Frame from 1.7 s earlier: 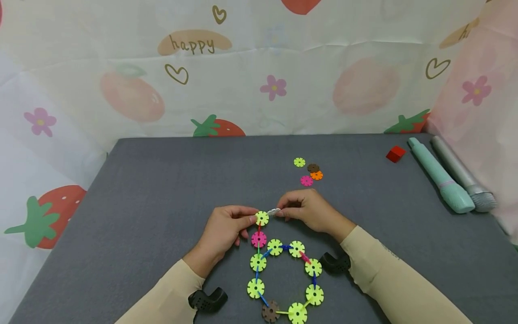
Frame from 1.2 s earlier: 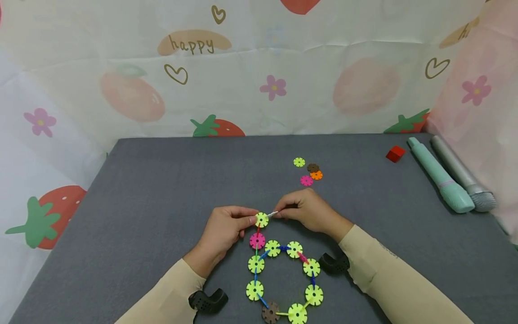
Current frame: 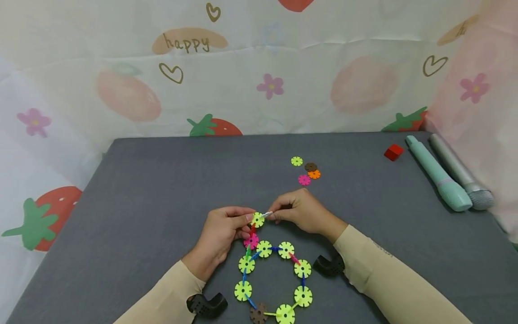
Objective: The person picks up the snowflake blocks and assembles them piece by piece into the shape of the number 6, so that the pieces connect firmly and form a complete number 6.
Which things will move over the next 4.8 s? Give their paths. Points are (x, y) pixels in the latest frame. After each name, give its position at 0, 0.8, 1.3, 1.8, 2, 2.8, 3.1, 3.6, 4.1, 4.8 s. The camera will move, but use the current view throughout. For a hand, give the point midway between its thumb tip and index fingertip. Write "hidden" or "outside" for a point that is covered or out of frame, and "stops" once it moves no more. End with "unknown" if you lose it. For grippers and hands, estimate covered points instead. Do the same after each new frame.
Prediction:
white snowflake block: (267, 214) (257, 212) stops
orange snowflake block: (314, 175) (314, 175) (314, 175) (314, 175) (315, 175) (281, 190) (272, 201) (267, 206) (266, 207) (261, 205)
right hand: (266, 213) (302, 167) (310, 164) (310, 175) (310, 175) (282, 190) (273, 198) (268, 203) (267, 203) (273, 188)

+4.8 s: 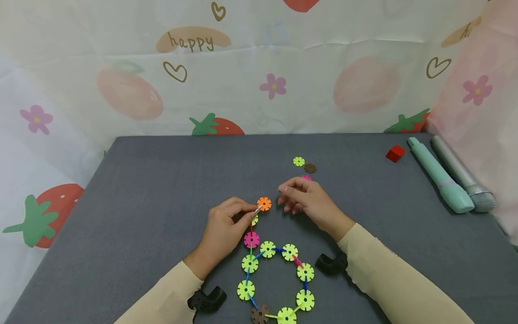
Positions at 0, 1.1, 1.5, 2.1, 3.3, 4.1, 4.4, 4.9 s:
pink snowflake block: (307, 177) (305, 182) (305, 184) (285, 196) (274, 208) (270, 206) (271, 207) (266, 203)
right hand: (276, 188) (299, 181) (299, 183) (284, 196) (274, 208) (272, 205) (273, 201) (302, 168)

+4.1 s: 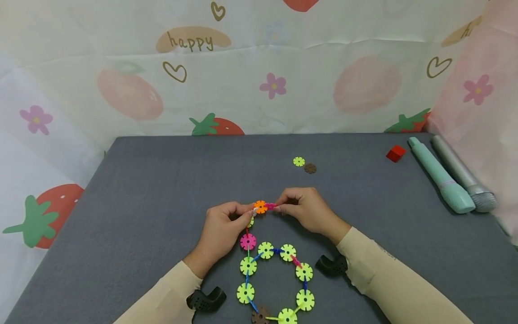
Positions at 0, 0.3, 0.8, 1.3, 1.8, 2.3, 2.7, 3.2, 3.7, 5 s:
white snowflake block: (255, 212) (254, 212) (251, 211) (249, 214) (249, 213) (248, 215) (247, 216) (245, 216) (246, 215) hidden
orange snowflake block: (261, 207) (260, 208) (255, 206) (253, 208) (255, 209) (253, 212) (253, 211) (253, 210) (252, 210) (247, 205)
pink snowflake block: (270, 206) (271, 207) (266, 203) (264, 205) (265, 207) (262, 207) (263, 208) (263, 209) (261, 207) (256, 202)
brown snowflake block: (310, 168) (310, 168) (310, 168) (310, 168) (310, 168) (308, 171) (295, 177) (273, 203) (271, 205) (265, 199)
left hand: (252, 211) (252, 209) (249, 207) (245, 203) (253, 203) (253, 206) (252, 206) (251, 208) (251, 207) (247, 203)
right hand: (272, 205) (273, 201) (302, 168) (307, 164) (305, 166) (304, 170) (293, 178) (273, 201) (272, 203) (274, 185)

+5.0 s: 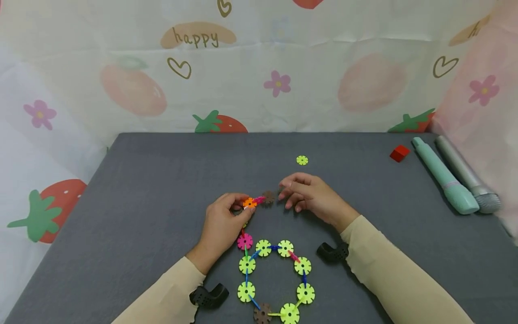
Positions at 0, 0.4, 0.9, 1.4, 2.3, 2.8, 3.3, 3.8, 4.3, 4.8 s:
lime green snowflake block: (302, 160) (302, 160) (302, 160) (302, 159) (311, 174) (298, 190) (285, 200) (283, 200) (281, 199) (274, 191)
right hand: (278, 183) (297, 159) (305, 153) (298, 157) (303, 173) (293, 191) (284, 200) (282, 201) (279, 200) (279, 192)

